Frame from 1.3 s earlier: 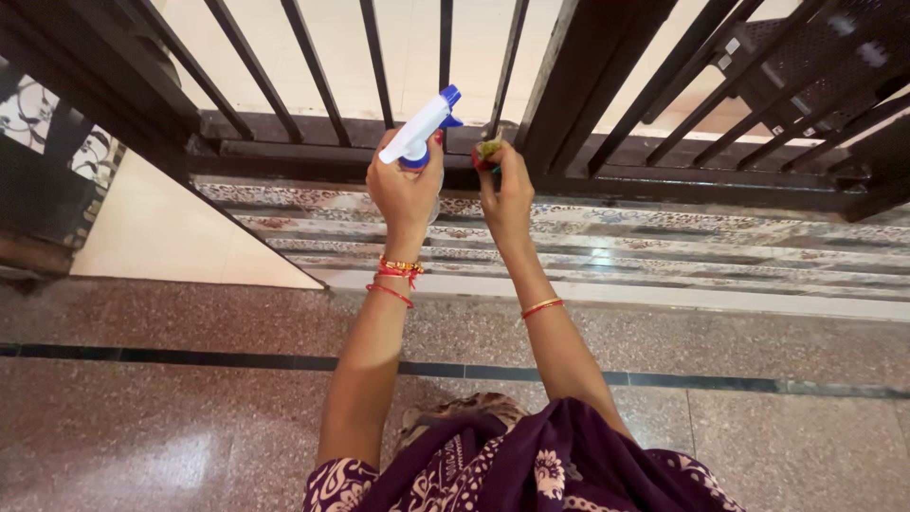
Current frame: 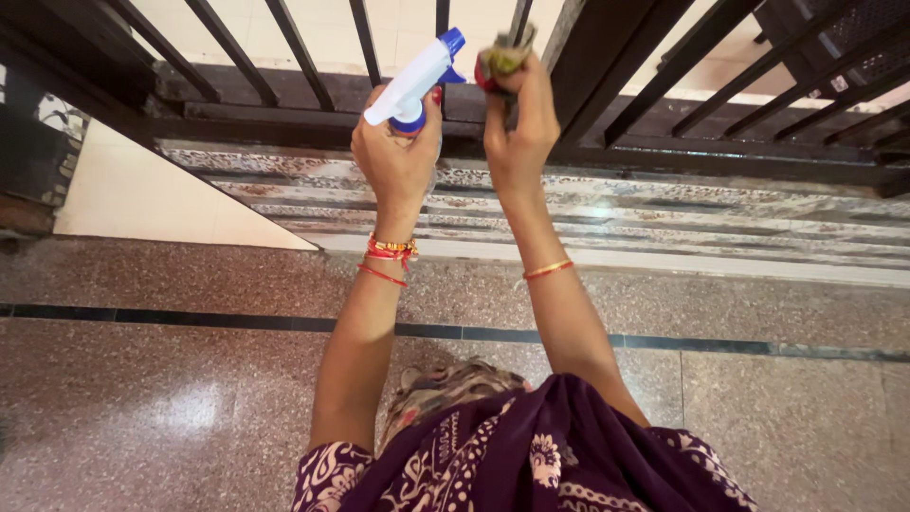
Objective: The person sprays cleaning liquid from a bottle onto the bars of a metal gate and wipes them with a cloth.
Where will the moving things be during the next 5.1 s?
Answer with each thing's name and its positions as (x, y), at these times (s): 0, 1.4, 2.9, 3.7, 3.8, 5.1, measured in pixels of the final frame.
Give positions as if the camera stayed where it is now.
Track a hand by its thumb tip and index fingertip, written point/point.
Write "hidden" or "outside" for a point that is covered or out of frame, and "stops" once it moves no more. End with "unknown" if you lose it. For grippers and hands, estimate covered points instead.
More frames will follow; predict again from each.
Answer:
multicolored cleaning cloth: (500, 64) outside outside (574, 69) (567, 83) (558, 117)
right hand: (496, 87)/(502, 77) outside outside (559, 101)/(553, 73) (557, 115)/(548, 90) (563, 122)/(569, 110)

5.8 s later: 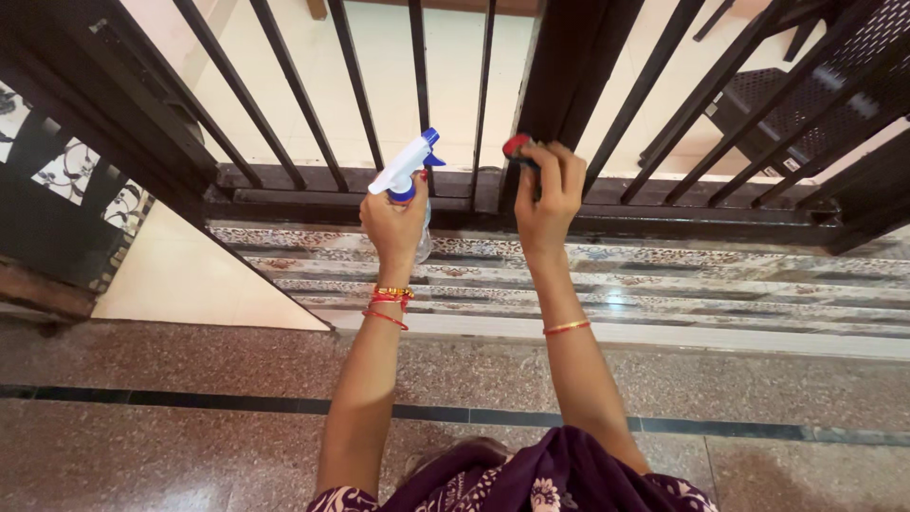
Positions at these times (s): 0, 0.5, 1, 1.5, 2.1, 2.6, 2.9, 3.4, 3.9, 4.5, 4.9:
multicolored cleaning cloth: (520, 151) (496, 205) (477, 73) (464, 136) (470, 201) (483, 183) (459, 11) (425, 59) (444, 155) (456, 177) (464, 173)
right hand: (531, 167)/(531, 149) (505, 213)/(514, 198) (500, 90)/(486, 58) (482, 157)/(470, 127) (474, 216)/(471, 193) (489, 178)/(486, 158) (467, 40)/(475, 1) (433, 69)/(424, 46) (446, 157)/(438, 140) (452, 196)/(439, 182) (466, 194)/(457, 168)

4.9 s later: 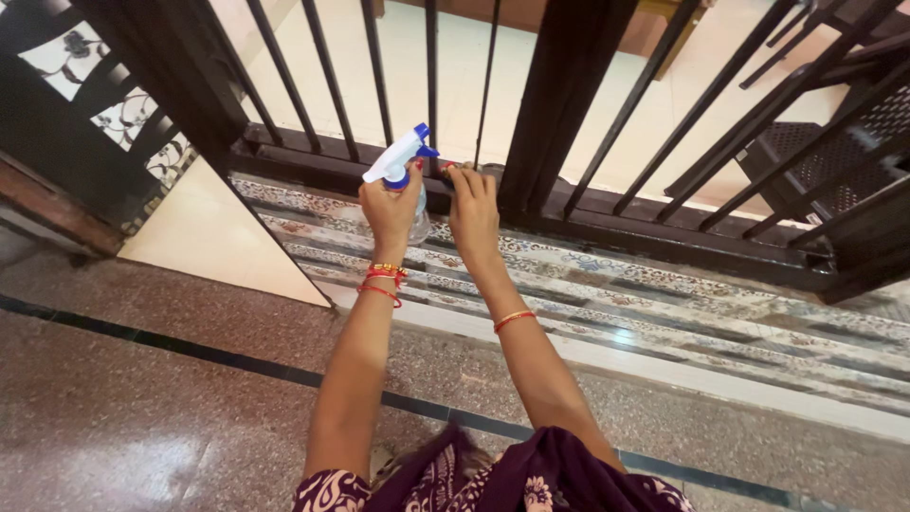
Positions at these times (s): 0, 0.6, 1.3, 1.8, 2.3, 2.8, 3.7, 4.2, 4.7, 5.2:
spray bottle with white and blue trigger: (401, 175) (400, 170) (402, 180) (365, 174) (333, 165) (335, 166) (340, 154) stops
multicolored cleaning cloth: (458, 172) (453, 181) (446, 185) (453, 188) (449, 182) outside (385, 162) (384, 144) (392, 164) (399, 171)
left hand: (415, 163)/(408, 156) (414, 158)/(405, 154) (418, 170)/(408, 165) (383, 165)/(379, 159) (349, 151)/(340, 149) (351, 153)/(338, 148) (355, 145)/(347, 144) stops
right hand: (457, 193)/(451, 167) (458, 204)/(450, 178) (452, 203)/(448, 184) (454, 206)/(449, 186) (449, 199)/(450, 176) (382, 3)/outside (390, 174)/(384, 156) (393, 151)/(388, 131) (397, 179)/(392, 160) (407, 178)/(398, 169)

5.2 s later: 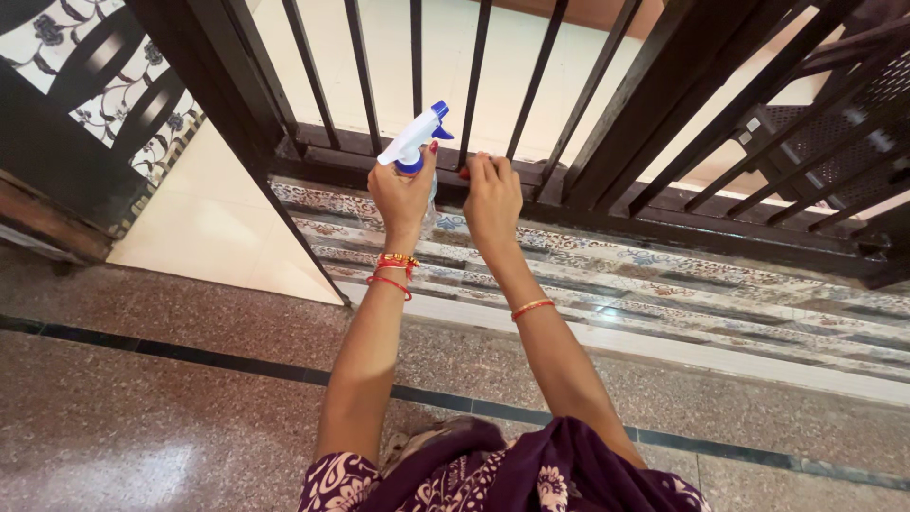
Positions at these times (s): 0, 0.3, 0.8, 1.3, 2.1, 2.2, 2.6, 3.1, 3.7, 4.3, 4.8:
multicolored cleaning cloth: (468, 169) (469, 180) (457, 160) (450, 156) (483, 198) (473, 193) (455, 189) (500, 198) (478, 199) (564, 102) (535, 64)
right hand: (475, 175)/(468, 167) (467, 185)/(472, 166) (456, 183)/(443, 159) (455, 182)/(432, 151) (491, 216)/(485, 192) (486, 215)/(475, 186) (464, 199)/(453, 175) (510, 221)/(504, 192) (486, 223)/(469, 200) (563, 114)/(586, 75) (527, 78)/(553, 34)

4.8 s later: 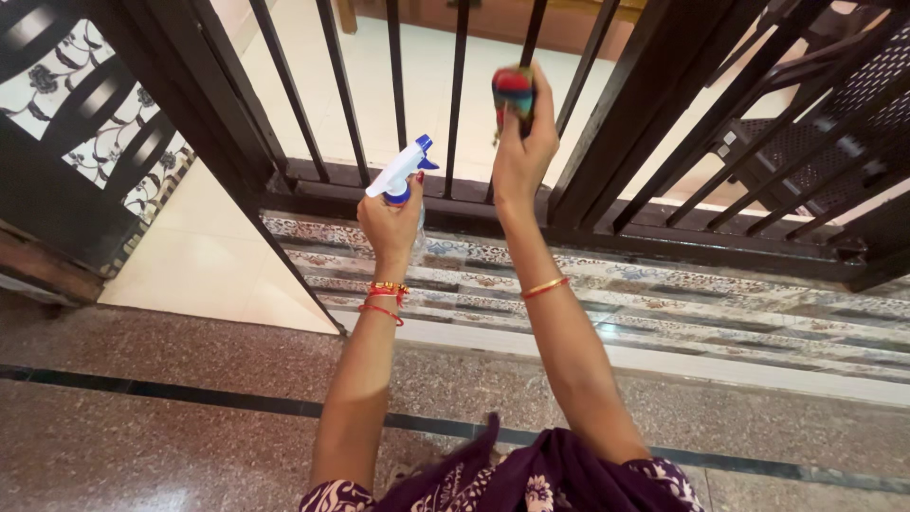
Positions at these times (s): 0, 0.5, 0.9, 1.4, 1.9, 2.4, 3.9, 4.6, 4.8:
spray bottle with white and blue trigger: (401, 186) (399, 188) (400, 190) (399, 190) (399, 192) (397, 194) (474, 201) (483, 198) (484, 200)
multicolored cleaning cloth: (513, 95) (492, 198) (500, 164) (465, 89) (458, 195) (480, 212) (584, 212) (565, 110) (550, 139)
left hand: (415, 176)/(409, 172) (416, 174)/(409, 170) (418, 177)/(408, 174) (415, 176)/(406, 171) (417, 179)/(407, 176) (415, 180)/(406, 181) (502, 196)/(487, 177) (510, 192)/(500, 186) (509, 193)/(497, 193)
right hand: (507, 108)/(528, 67) (499, 201)/(500, 177) (501, 154)/(504, 137) (459, 122)/(444, 84) (459, 218)/(441, 193) (481, 228)/(472, 200) (598, 207)/(601, 186) (548, 124)/(556, 104) (541, 156)/(544, 135)

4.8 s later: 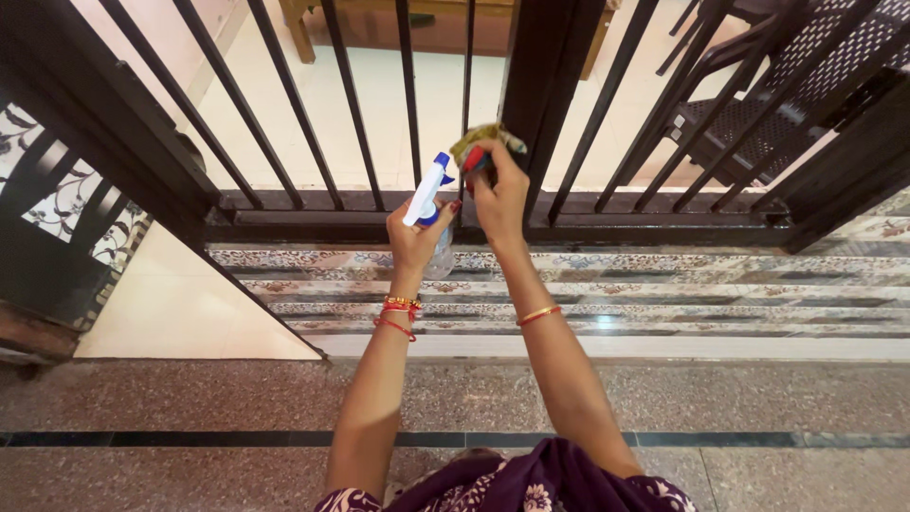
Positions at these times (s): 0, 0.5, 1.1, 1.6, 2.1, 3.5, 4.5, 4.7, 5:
multicolored cleaning cloth: (482, 151) (492, 254) (609, 107) (523, 156) (516, 217) (550, 169) (531, 185) (509, 111) (474, 60)
right hand: (477, 167)/(475, 147) (496, 248)/(494, 235) (605, 110)/(629, 94) (519, 173)/(512, 156) (510, 229)/(502, 218) (545, 189)/(553, 169) (534, 191)/(538, 171) (511, 135)/(518, 102) (475, 89)/(478, 57)

